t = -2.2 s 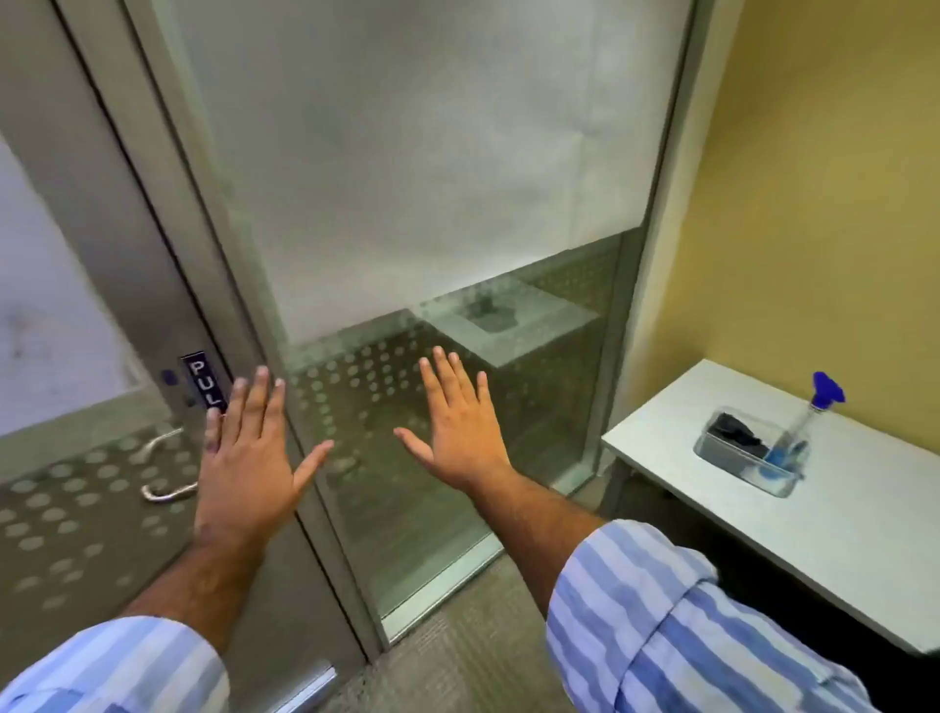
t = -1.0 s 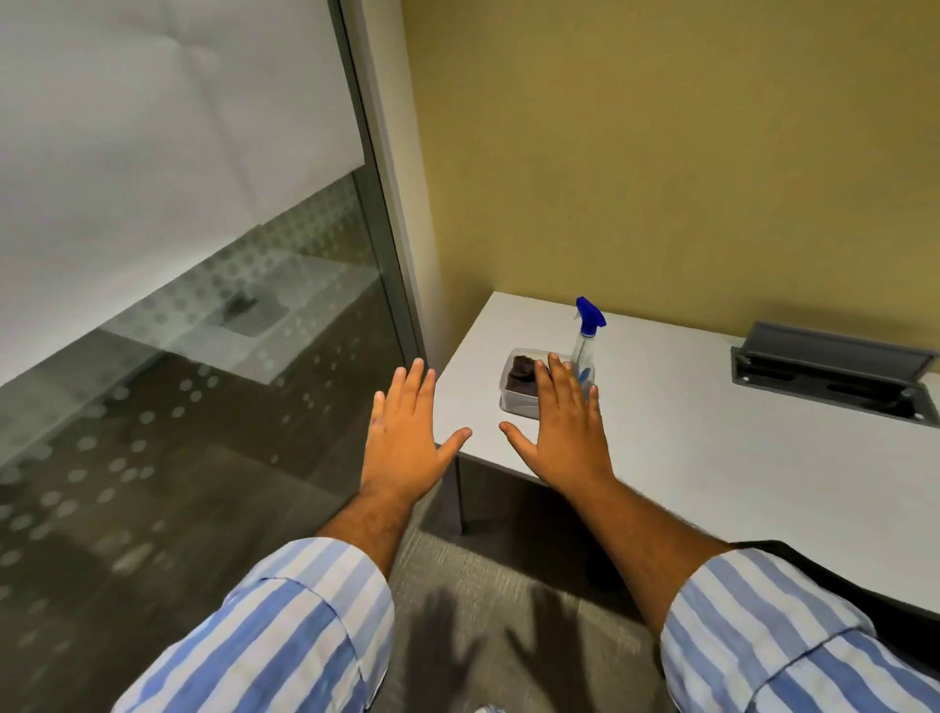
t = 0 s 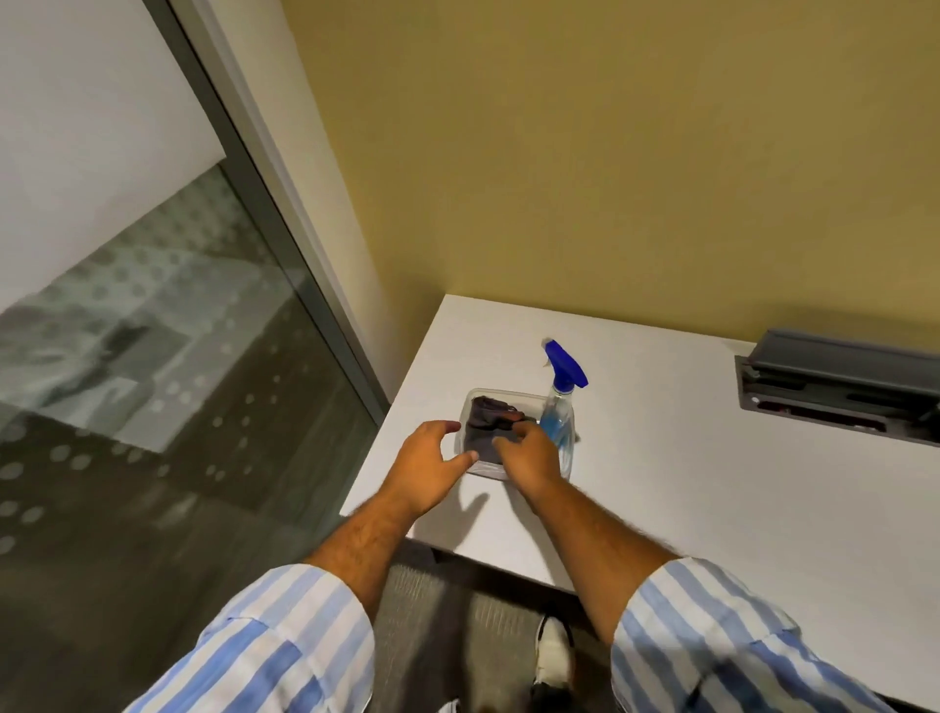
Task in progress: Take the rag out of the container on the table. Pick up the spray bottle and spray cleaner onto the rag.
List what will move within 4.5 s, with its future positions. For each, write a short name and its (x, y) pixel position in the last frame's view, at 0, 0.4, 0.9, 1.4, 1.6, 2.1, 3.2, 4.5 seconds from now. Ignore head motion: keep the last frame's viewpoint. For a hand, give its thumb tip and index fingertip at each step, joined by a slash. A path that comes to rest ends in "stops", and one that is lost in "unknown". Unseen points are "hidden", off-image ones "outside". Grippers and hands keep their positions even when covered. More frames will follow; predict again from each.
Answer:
dark gray rag: (492, 426) (492, 427) (491, 433) (492, 425) (491, 422) (486, 413) (469, 416) (419, 427)
left hand: (473, 452)/(456, 423) (464, 427)/(471, 430) (452, 405)/(467, 422) (480, 404)/(485, 425) (471, 399)/(484, 424) (462, 385)/(485, 403) (472, 384)/(482, 393) (394, 406)/(420, 405)
right hand: (500, 440)/(512, 429) (505, 443)/(506, 444) (504, 440)/(521, 427) (503, 415)/(500, 414) (495, 419)/(496, 406) (512, 413)/(502, 398) (503, 396)/(499, 401) (512, 372)/(512, 351)

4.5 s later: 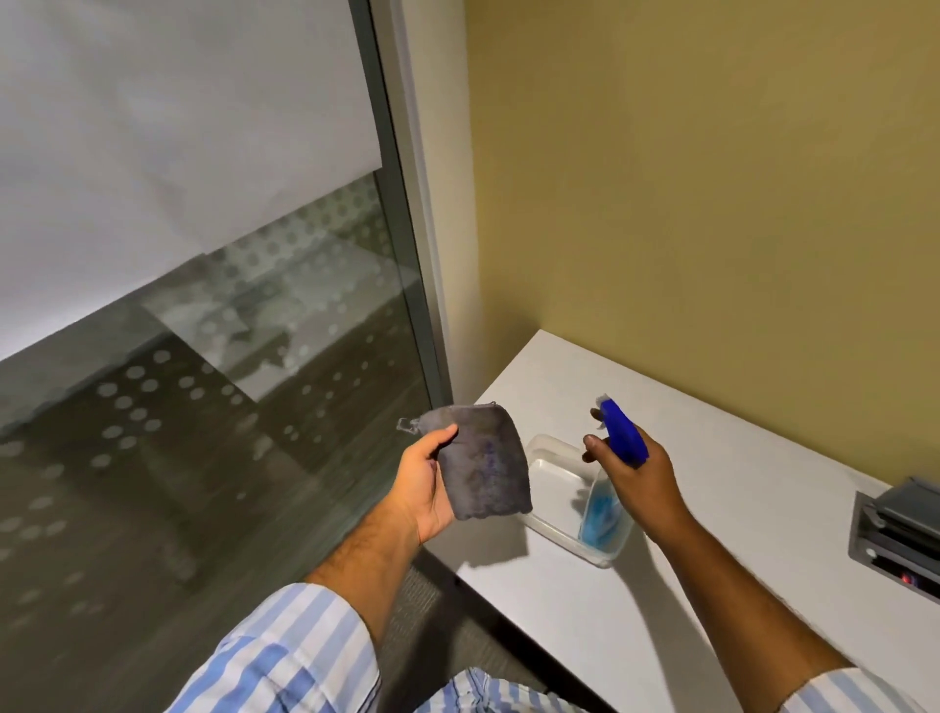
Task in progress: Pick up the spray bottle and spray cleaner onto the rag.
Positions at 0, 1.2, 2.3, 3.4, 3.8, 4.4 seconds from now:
dark gray rag: (479, 460) (224, 523) (355, 493) (331, 552) (255, 650) (469, 707)
spray bottle with blue trigger: (609, 479) (360, 631) (584, 473) (622, 500) stops
left hand: (462, 433)/(486, 440) (196, 512)/(233, 495) (324, 475)/(350, 462) (289, 536)/(323, 519) (227, 626)/(271, 601) (451, 668)/(479, 649)
right hand: (588, 437)/(594, 415) (239, 587)/(256, 546) (573, 425)/(583, 408) (591, 471)/(623, 444) (573, 536)/(623, 508) (591, 642)/(655, 591)

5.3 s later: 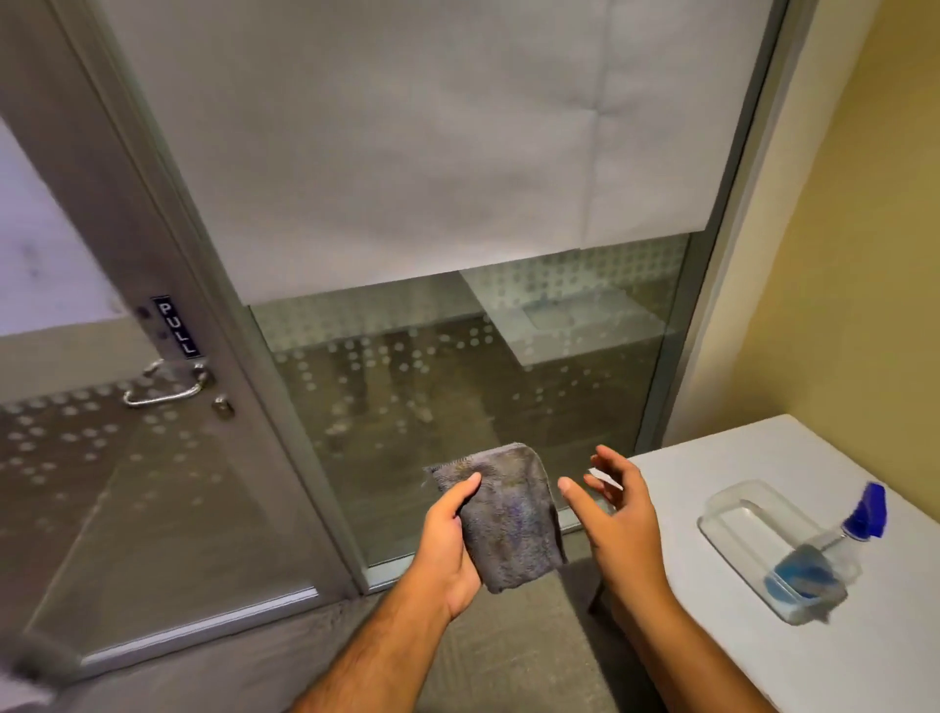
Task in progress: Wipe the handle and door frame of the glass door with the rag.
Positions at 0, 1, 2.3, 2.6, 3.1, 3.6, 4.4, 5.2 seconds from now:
dark gray rag: (505, 516) outside (103, 430) (98, 428) (152, 402) (160, 373) (160, 386) (140, 386)
left hand: (490, 482)/(516, 487) outside/(15, 571) (64, 412)/(95, 410) (66, 401)/(92, 409) (26, 324)/(9, 306) (9, 236)/outside (33, 239)/outside (33, 238)/outside
right hand: (561, 484)/(594, 447) outside (71, 448)/(104, 438) (73, 449)/(104, 435) (136, 418)/(149, 395) (140, 395)/(154, 374) (145, 421)/(173, 379) (146, 419)/(120, 389)

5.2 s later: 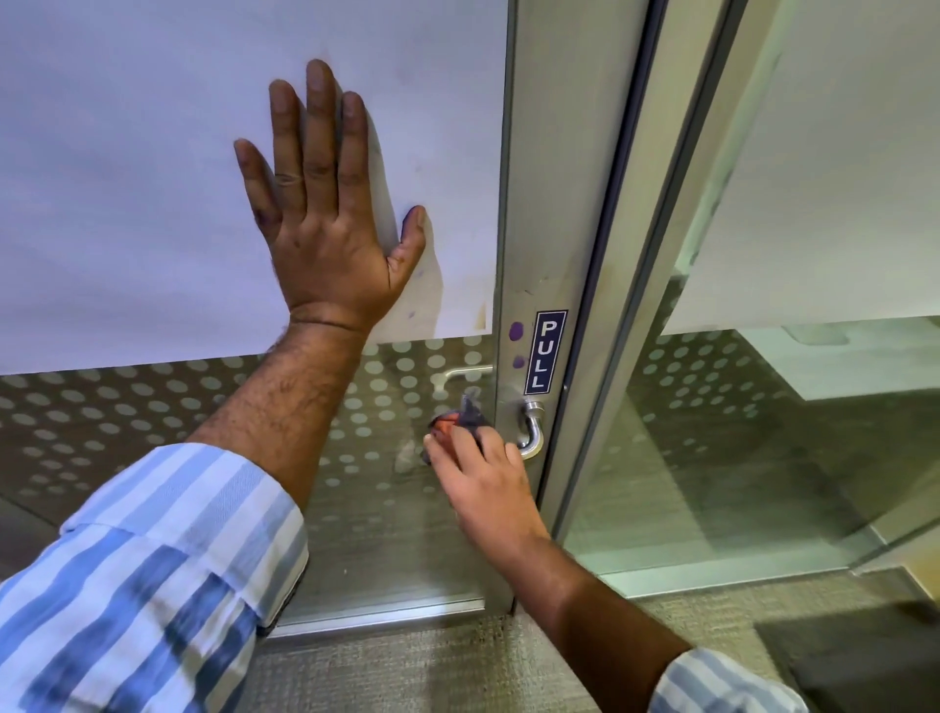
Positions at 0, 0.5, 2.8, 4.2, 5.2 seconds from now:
dark gray rag: (463, 429) (578, 451) (547, 481) (508, 338) (535, 325)
right hand: (472, 482)/(442, 434) (582, 459)/(600, 443) (556, 411)/(551, 403) (527, 344)/(515, 324) (543, 332)/(542, 307)

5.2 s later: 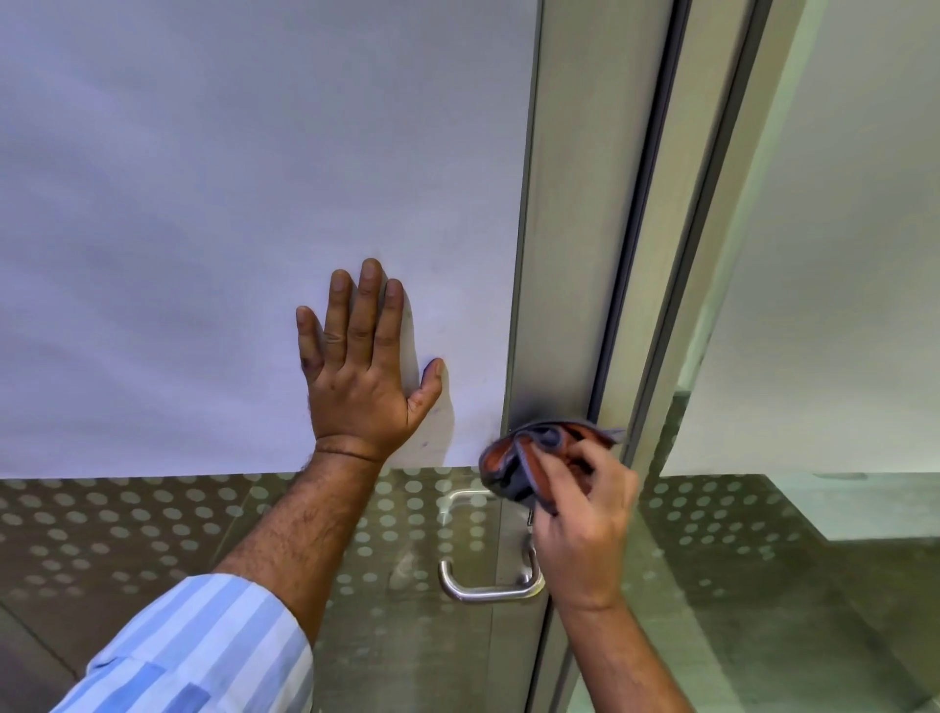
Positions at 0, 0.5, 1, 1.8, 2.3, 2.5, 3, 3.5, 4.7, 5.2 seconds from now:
dark gray rag: (538, 462) (505, 480) (543, 460) (578, 548) (473, 604) (417, 598) (522, 485) (487, 560) (545, 680) outside
left hand: (428, 347)/(378, 276) (428, 346)/(378, 276) (430, 345)/(380, 274) (431, 345)/(381, 275) (431, 345)/(383, 275) (429, 345)/(380, 275) (429, 349)/(383, 277) (427, 348)/(375, 276) (485, 667)/(490, 660) outside
right hand: (545, 469)/(545, 445) (520, 536)/(492, 482) (563, 486)/(545, 466) (600, 565)/(591, 546) (469, 633)/(450, 602) (424, 626)/(405, 599) (526, 526)/(514, 502) (522, 587)/(490, 569) (559, 676)/(536, 644) outside

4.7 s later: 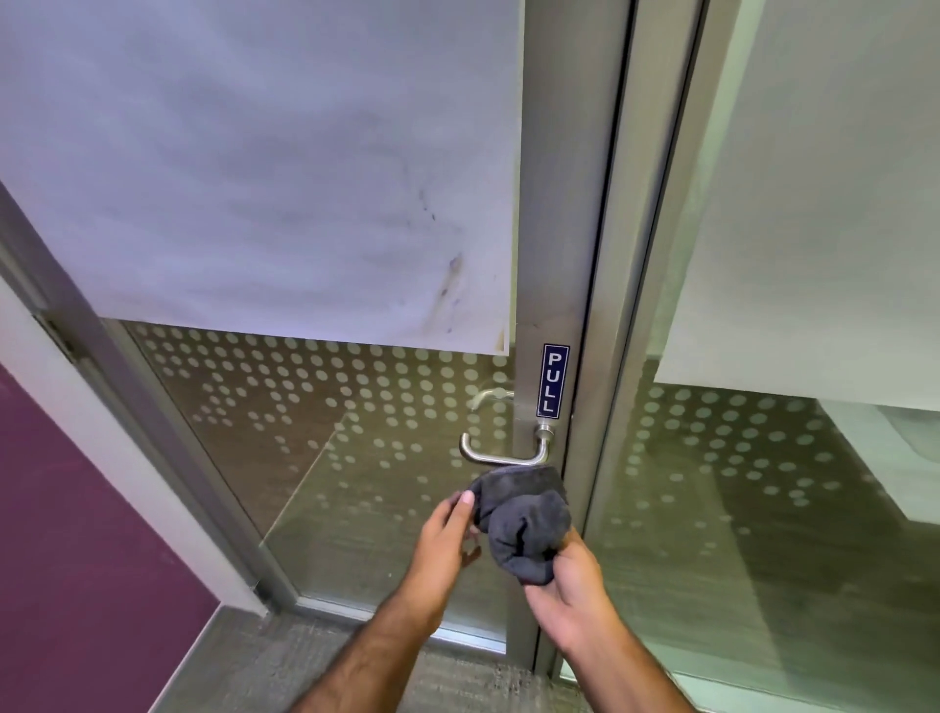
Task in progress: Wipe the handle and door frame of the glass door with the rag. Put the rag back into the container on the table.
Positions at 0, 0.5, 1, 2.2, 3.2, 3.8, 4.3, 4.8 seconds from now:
dark gray rag: (523, 520) (458, 672) outside outside outside outside outside outside
left hand: (476, 499)/(483, 500) (459, 630)/(451, 581) outside outside outside outside outside outside
right hand: (532, 517)/(523, 498) (459, 665)/(475, 629) outside outside outside outside outside outside

